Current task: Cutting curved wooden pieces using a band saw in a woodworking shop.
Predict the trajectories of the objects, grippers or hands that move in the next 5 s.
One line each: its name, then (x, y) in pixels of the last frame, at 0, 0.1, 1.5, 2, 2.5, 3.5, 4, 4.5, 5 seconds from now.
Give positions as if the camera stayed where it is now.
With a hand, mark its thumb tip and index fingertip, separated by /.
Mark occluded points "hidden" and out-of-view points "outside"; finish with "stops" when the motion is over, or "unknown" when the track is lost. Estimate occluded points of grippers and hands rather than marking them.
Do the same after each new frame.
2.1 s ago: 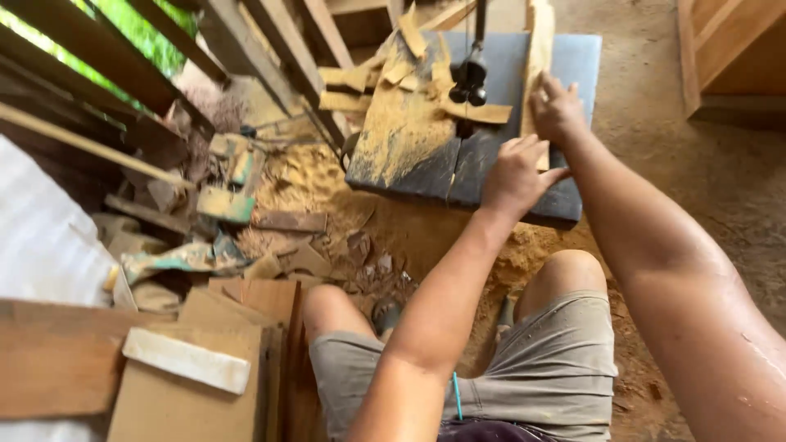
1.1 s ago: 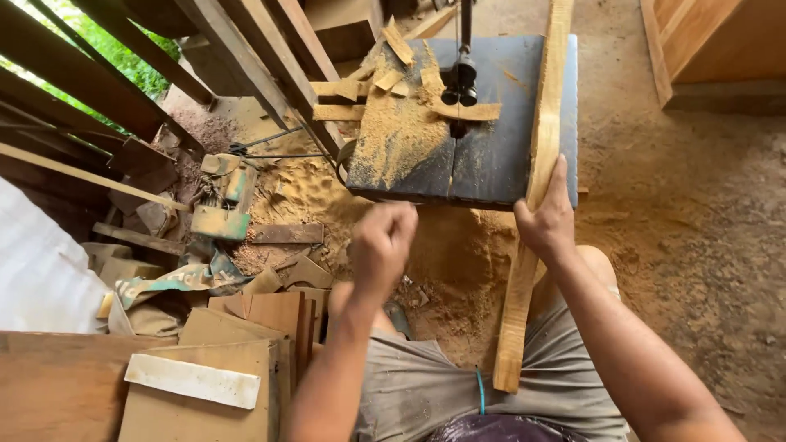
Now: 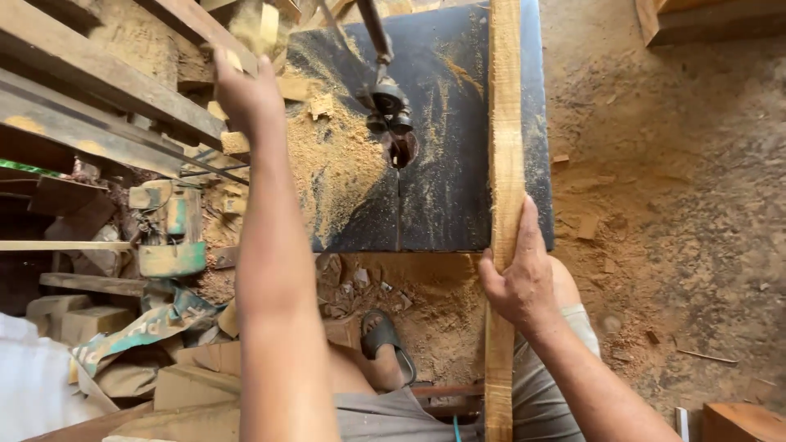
long curved wooden piece: (506, 147) (511, 154) (446, 354) (434, 401) (439, 321) (680, 178) (660, 173) (650, 176) (651, 167)
left hand: (260, 68)/(230, 55) (299, 171)/(303, 176) outside outside outside (567, 241)/(529, 204) (559, 233)/(527, 200) (567, 229)/(529, 195) (565, 221)/(529, 188)
right hand: (492, 255)/(536, 197) (493, 255)/(542, 198) (435, 349)/(426, 327) (440, 372)/(429, 334) (418, 385)/(394, 372) outside/(760, 146) outside/(764, 138) outside/(755, 137) outside/(756, 133)

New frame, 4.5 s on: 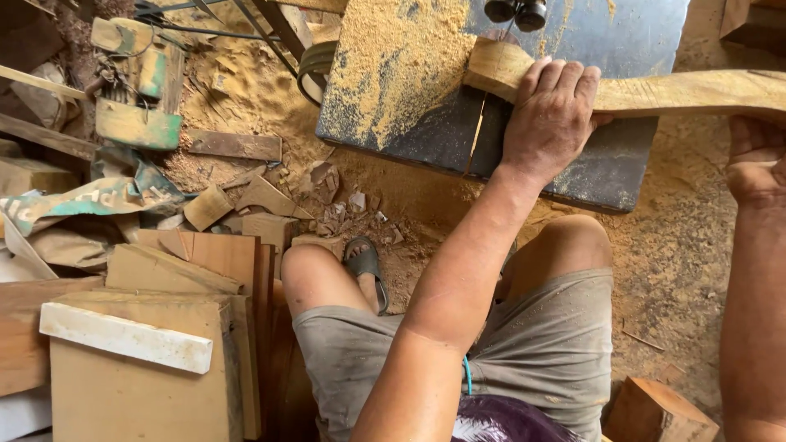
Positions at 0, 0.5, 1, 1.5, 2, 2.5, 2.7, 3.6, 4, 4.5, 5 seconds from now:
long curved wooden piece: (694, 91) (698, 82) (712, 80) (716, 81) (726, 97) (730, 105) (730, 106) (725, 96) (722, 93) (726, 93) outside
left hand: (608, 116)/(594, 63) (608, 108)/(596, 56) (607, 105)/(594, 53) (604, 107)/(590, 51) (587, 90)/(590, 56) (576, 76)/(585, 60) (578, 74)/(587, 59) (579, 69)/(591, 51) (581, 70)/(589, 50) (573, 65)/(590, 51) (594, 53)/(616, 5)
right hand: outside/(781, 89) outside/(784, 85) outside outside outside outside outside outside outside outside/(785, 106) outside

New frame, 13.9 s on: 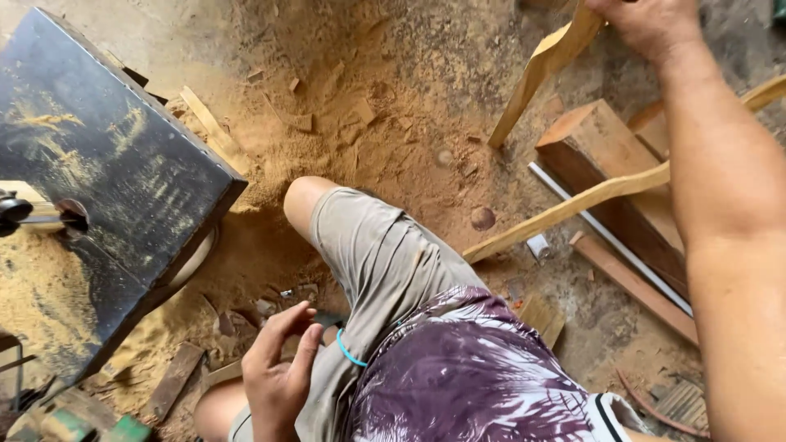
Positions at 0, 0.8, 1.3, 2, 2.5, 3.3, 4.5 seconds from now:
long curved wooden piece: hidden hidden (588, 202) (569, 223) (542, 200) (504, 160) (610, 229)
left hand: (318, 329)/(302, 304) (371, 284)/(350, 220) (324, 271)/(298, 229) (233, 261)/(193, 238) (225, 260)/(187, 242) (229, 256)/(201, 242) (218, 306)/(184, 300)

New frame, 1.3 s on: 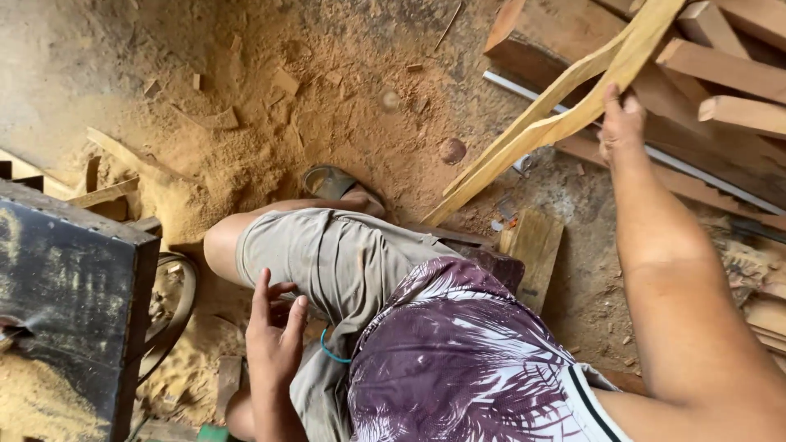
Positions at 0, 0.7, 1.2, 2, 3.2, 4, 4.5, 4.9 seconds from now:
long curved wooden piece: (596, 101) (580, 131) (542, 114) (482, 86) (631, 123) (630, 131) (621, 105) (631, 99)
left hand: (302, 302)/(263, 270) (218, 319)/(175, 309) (211, 320)/(174, 313) (215, 313)/(189, 306) (238, 347)/(210, 350) (277, 338)/(262, 335) (278, 339)/(264, 336) (289, 340)/(274, 338)
right hand: (608, 79)/(614, 81) (614, 98)/(613, 103) (555, 83)/(587, 86) (499, 36)/(540, 22) (668, 93)/(686, 76) (659, 93)/(689, 93) (664, 52)/(724, 45) (661, 54)/(736, 39)

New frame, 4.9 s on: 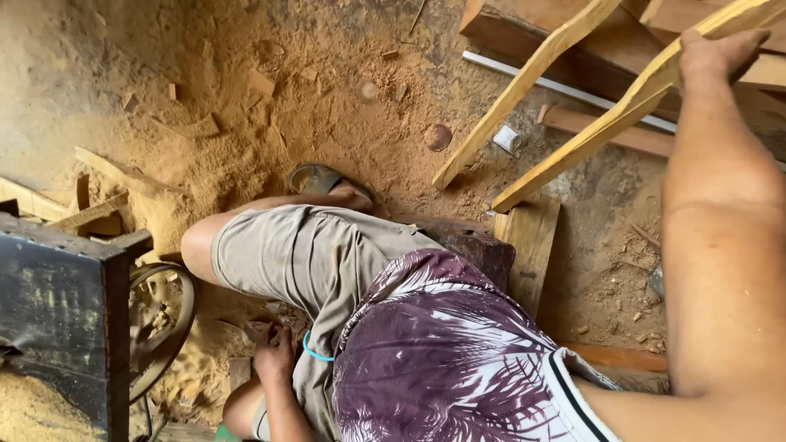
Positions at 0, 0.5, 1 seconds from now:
long curved wooden piece: (651, 86) (704, 77) hidden
left hand: (287, 328)/(272, 324) (312, 325)/(300, 320) (330, 318)/(305, 308)
right hand: (687, 38)/(772, 23) (694, 85)/(751, 72) (591, 234)/(576, 217)

